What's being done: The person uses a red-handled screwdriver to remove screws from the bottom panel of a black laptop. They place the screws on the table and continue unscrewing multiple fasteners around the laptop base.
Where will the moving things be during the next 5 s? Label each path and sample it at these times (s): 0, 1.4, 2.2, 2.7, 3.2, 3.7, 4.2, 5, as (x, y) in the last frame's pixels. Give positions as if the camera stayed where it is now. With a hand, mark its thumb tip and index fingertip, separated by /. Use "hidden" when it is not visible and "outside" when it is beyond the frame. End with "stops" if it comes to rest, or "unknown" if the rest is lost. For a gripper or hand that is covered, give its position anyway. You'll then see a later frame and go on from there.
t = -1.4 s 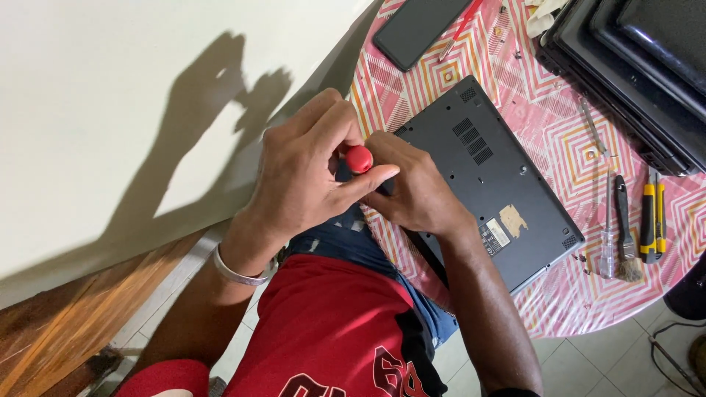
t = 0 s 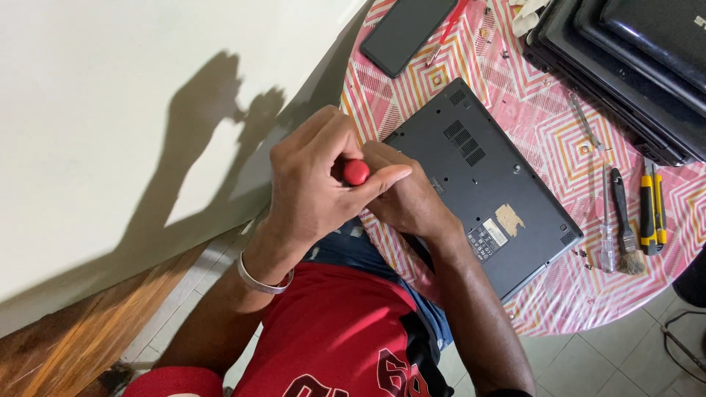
red-handled screwdriver: (355, 172) (374, 206) (351, 177) (368, 168) (385, 174) (530, 106) (506, 113) (506, 113)
black laptop with stickers on its base: (477, 193) (477, 193) (477, 193) (477, 193) (477, 193) (457, 199) stops
left hand: (398, 160)/(362, 165) (382, 209)/(400, 170) (387, 182)/(376, 140) (394, 180)/(377, 154) (401, 191)/(375, 155) (362, 192)/(347, 172) (361, 195)/(349, 166) (363, 186)/(350, 180)
right hand: (356, 184)/(349, 179) (343, 197)/(339, 186) (359, 188)/(352, 148) (367, 187)/(355, 170) (370, 187)/(366, 180) (535, 126)/(538, 109) (486, 164)/(516, 151) (477, 173)/(517, 152)

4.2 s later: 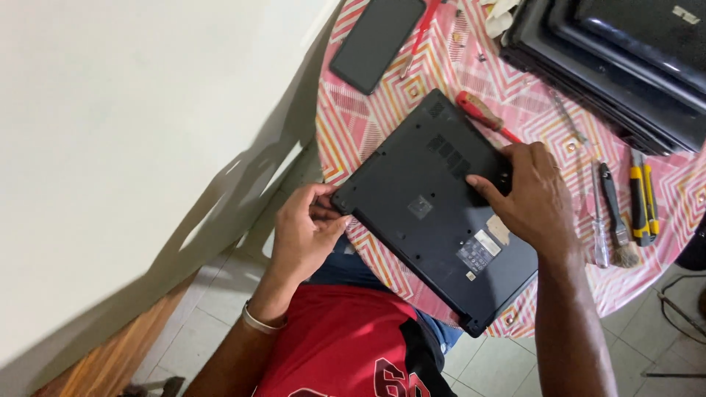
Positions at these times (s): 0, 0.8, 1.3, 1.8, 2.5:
black laptop with stickers on its base: (443, 212) (446, 211) (495, 224) (560, 217) outside
left hand: (347, 219)/(331, 190) (347, 211)/(334, 204) (374, 195)/(364, 186) (437, 101)/(465, 89) (459, 165)/(473, 167)
right hand: (471, 175)/(501, 157) (462, 185)/(502, 157) (518, 219)/(544, 154) (613, 308)/(562, 254) outside

